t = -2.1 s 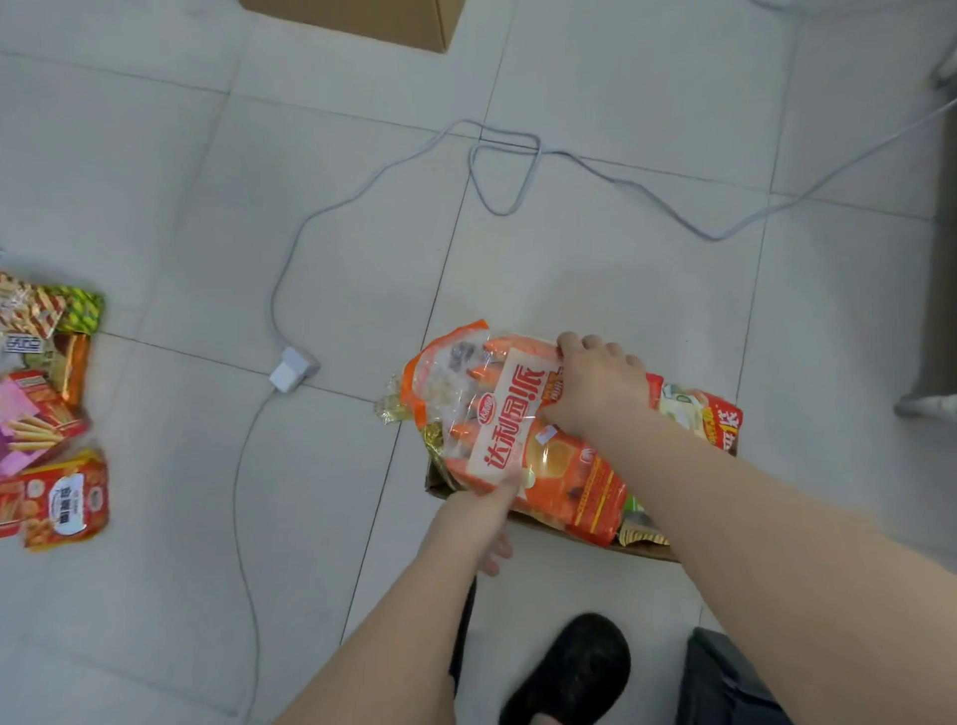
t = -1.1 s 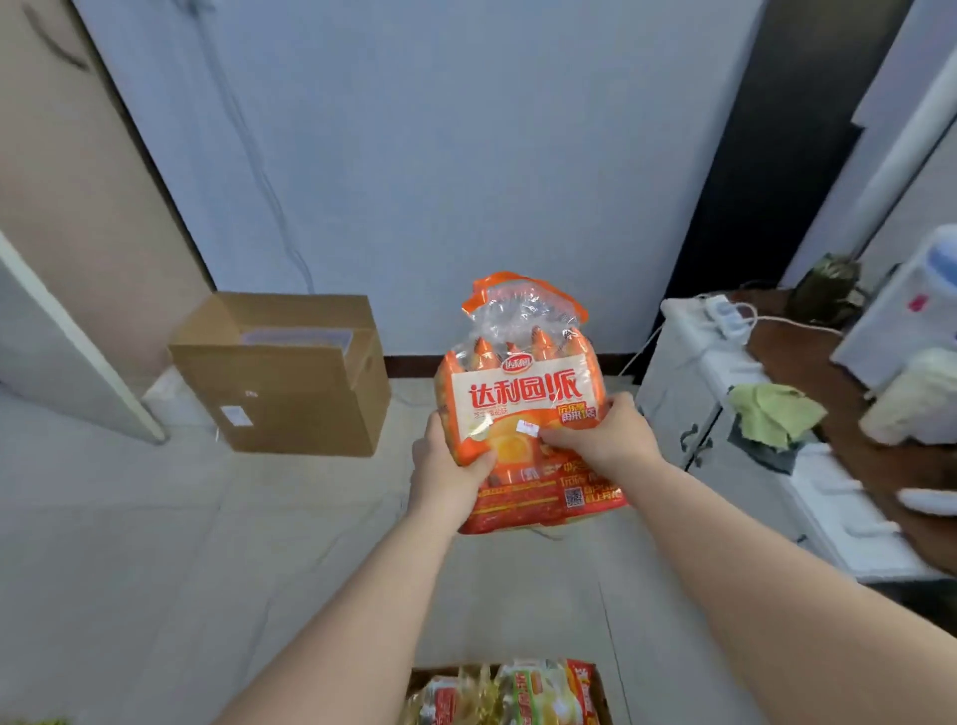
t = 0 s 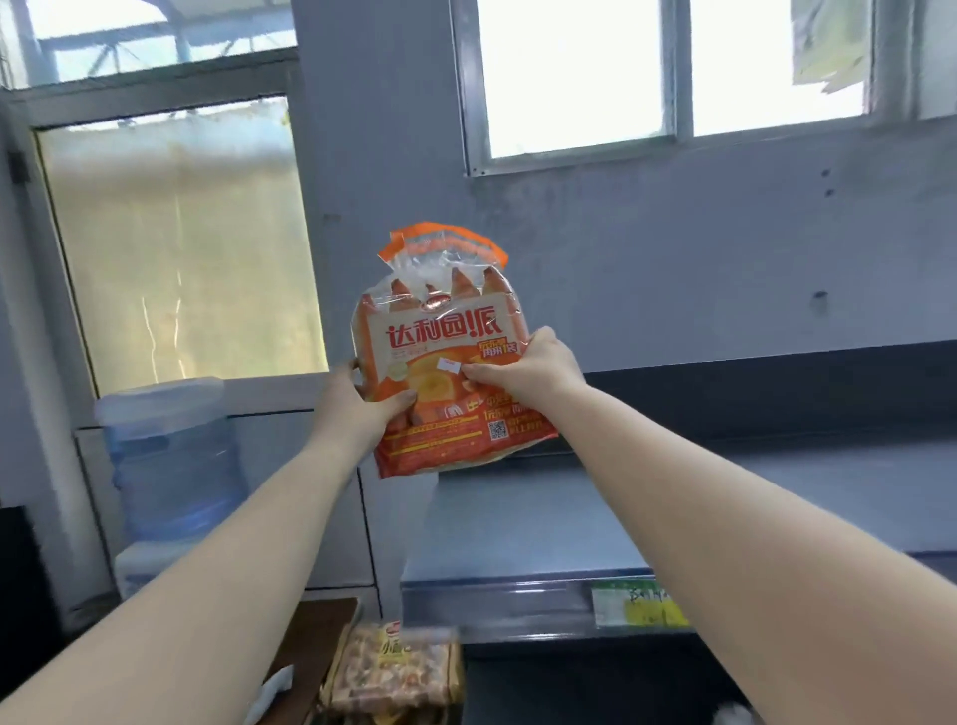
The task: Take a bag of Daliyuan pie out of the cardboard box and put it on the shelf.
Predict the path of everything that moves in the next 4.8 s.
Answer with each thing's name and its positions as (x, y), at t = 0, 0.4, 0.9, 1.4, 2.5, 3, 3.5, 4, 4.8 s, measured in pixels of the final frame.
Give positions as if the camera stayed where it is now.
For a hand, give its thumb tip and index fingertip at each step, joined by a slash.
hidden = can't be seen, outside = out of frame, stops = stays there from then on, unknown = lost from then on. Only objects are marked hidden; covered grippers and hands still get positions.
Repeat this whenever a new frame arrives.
orange Daliyuan pie bag: (446, 366) (619, 348) (619, 372) (624, 374) hidden hidden hidden hidden hidden
left hand: (419, 382)/(374, 357) (564, 373)/(517, 342) (570, 408)/(533, 378) (573, 406)/(526, 375) outside unknown
right hand: (459, 360)/(511, 345) (591, 360)/(628, 353) (607, 397)/(643, 378) (603, 401)/(647, 369) outside outside outside outside outside

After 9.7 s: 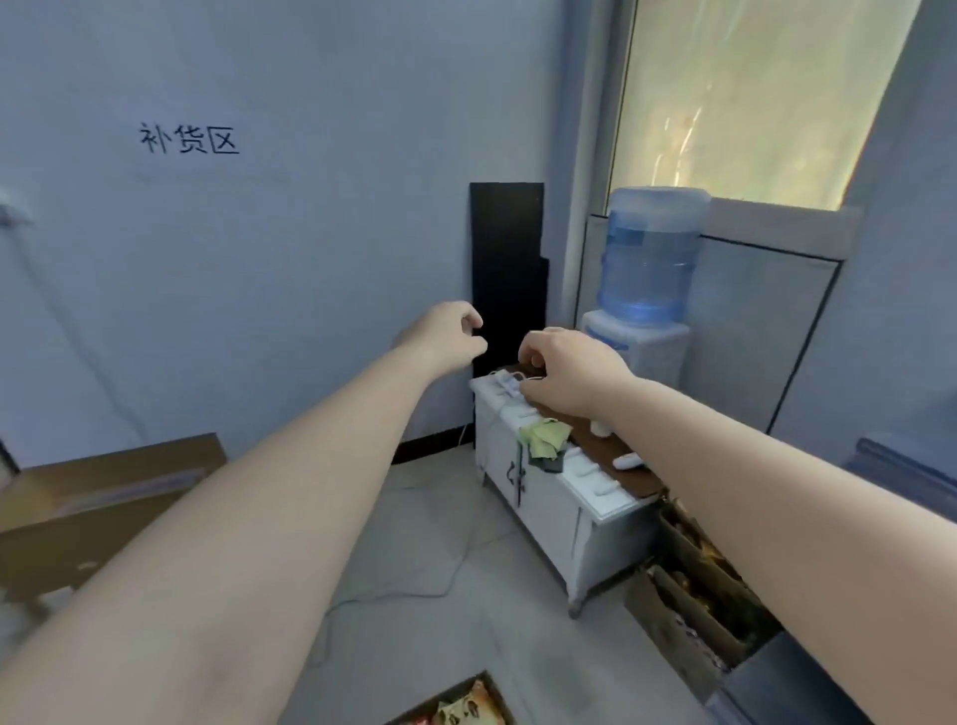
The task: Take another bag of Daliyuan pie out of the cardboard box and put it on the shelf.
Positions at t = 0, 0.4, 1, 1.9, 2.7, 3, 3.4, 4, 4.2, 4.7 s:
red and pink Daliyuan pie bag: hidden (337, 724) outside outside (461, 305) (774, 198) outside outside outside outside
left hand: (483, 338)/(483, 324) (297, 507)/(300, 499) outside outside (452, 307)/(428, 288) (715, 172)/(665, 159) outside outside outside outside
right hand: (523, 378)/(520, 357) (336, 529)/(340, 508) outside outside/(377, 705) (497, 297)/(544, 302) (827, 165)/(921, 193) unknown

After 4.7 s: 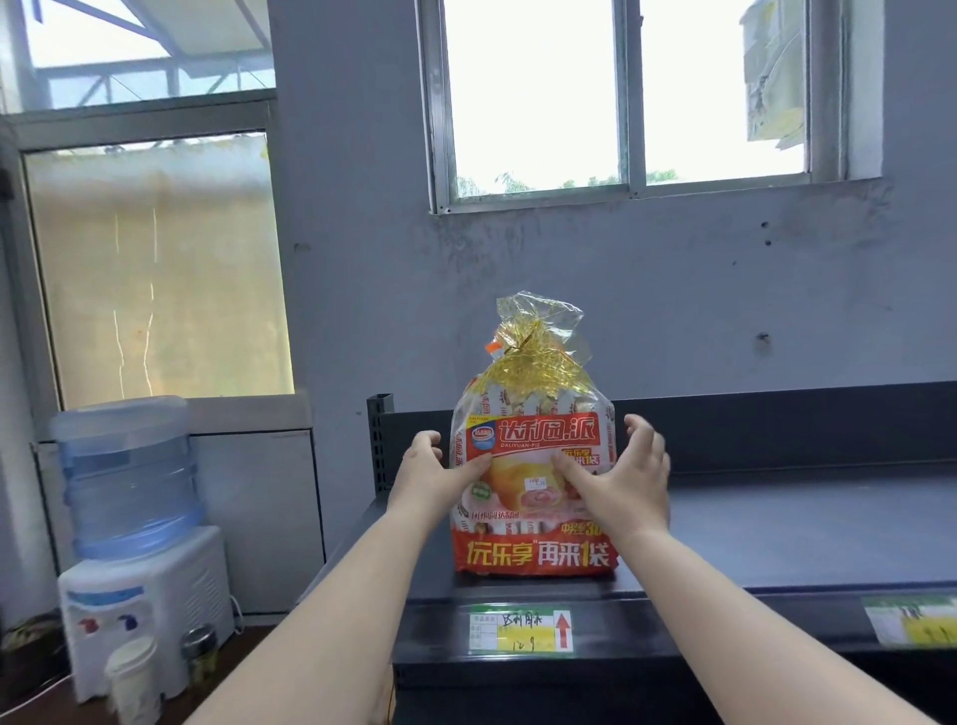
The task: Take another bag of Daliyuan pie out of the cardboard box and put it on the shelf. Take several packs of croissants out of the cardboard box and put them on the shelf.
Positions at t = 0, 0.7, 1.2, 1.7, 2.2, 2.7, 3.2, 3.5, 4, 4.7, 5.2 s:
yellow croissant pack: hidden outside outside outside outside outside outside outside outside (504, 297) (754, 325)
left hand: (488, 449)/(442, 430) outside unknown
right hand: (554, 452)/(622, 420) outside/(47, 709) outside outside outside outside outside outside outside (536, 260)/(586, 256) (805, 297)/(823, 289)

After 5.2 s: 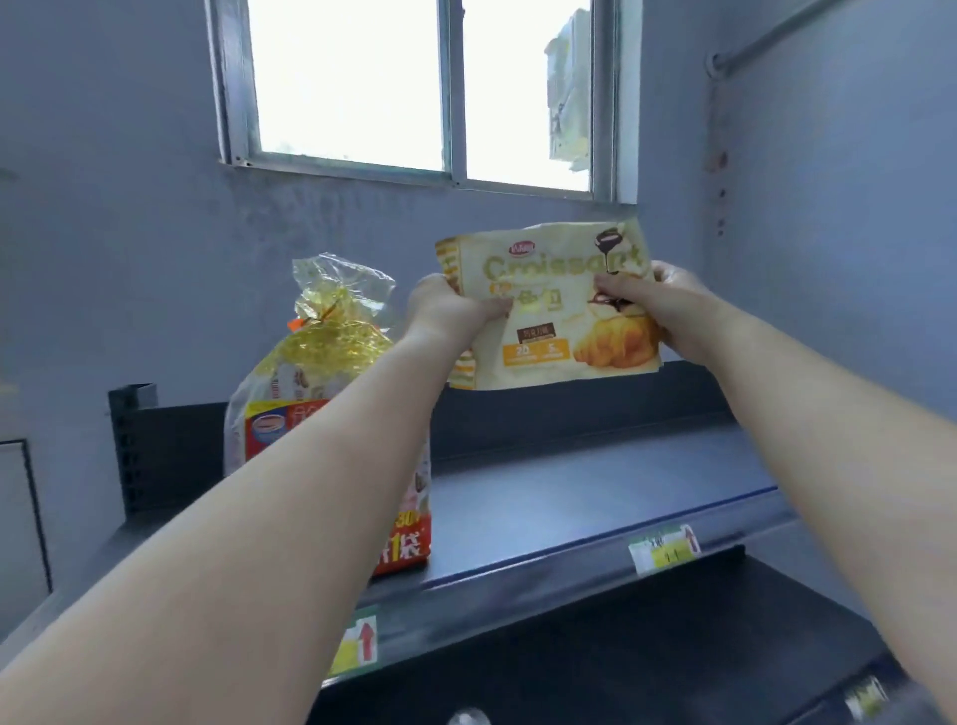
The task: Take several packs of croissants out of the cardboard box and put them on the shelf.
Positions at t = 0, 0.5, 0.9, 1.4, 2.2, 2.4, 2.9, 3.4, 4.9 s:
yellow croissant pack: (550, 303) (545, 384) (540, 406) stops
left hand: (516, 295)/(495, 292) (521, 377)/(496, 377) (507, 399)/(496, 407) (503, 406)/(496, 414) (475, 309)/(458, 302) (389, 204)/(373, 190) outside unknown
right hand: (589, 278)/(602, 275) (559, 371)/(563, 366) (550, 395)/(556, 389) (550, 402)/(555, 400) (511, 320)/(516, 302) (423, 246)/(426, 233) outside unknown

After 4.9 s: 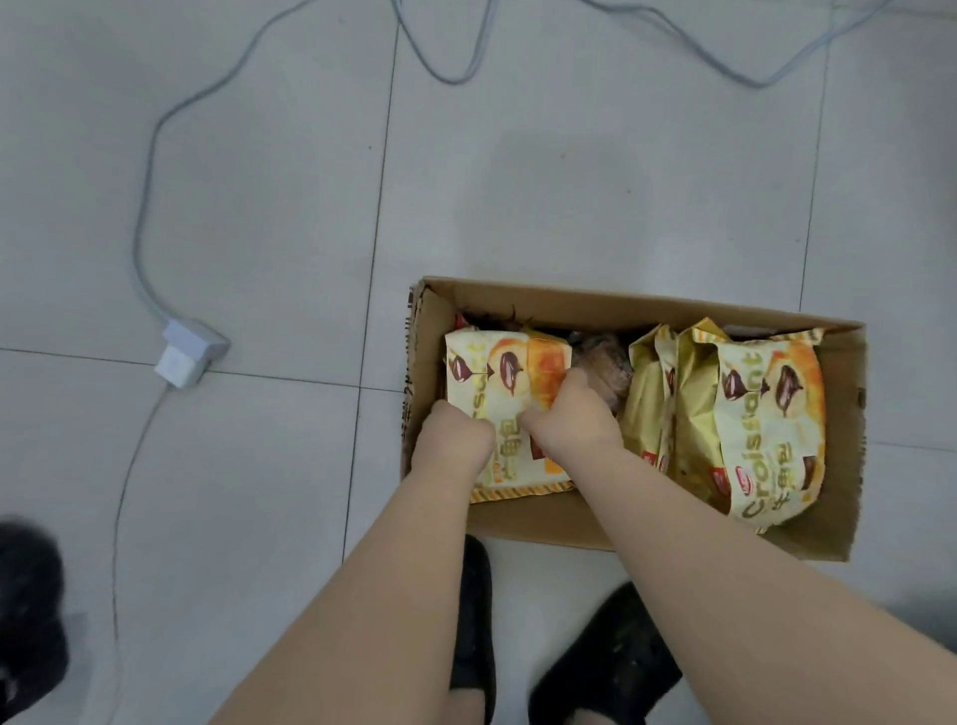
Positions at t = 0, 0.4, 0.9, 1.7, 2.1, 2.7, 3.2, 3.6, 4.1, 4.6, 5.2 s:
yellow croissant pack: (508, 411) (521, 386) hidden hidden hidden hidden hidden hidden hidden hidden hidden
left hand: (476, 425)/(468, 419) (486, 363)/(469, 348) unknown
right hand: (524, 411)/(563, 383) (531, 364)/(592, 342) unknown

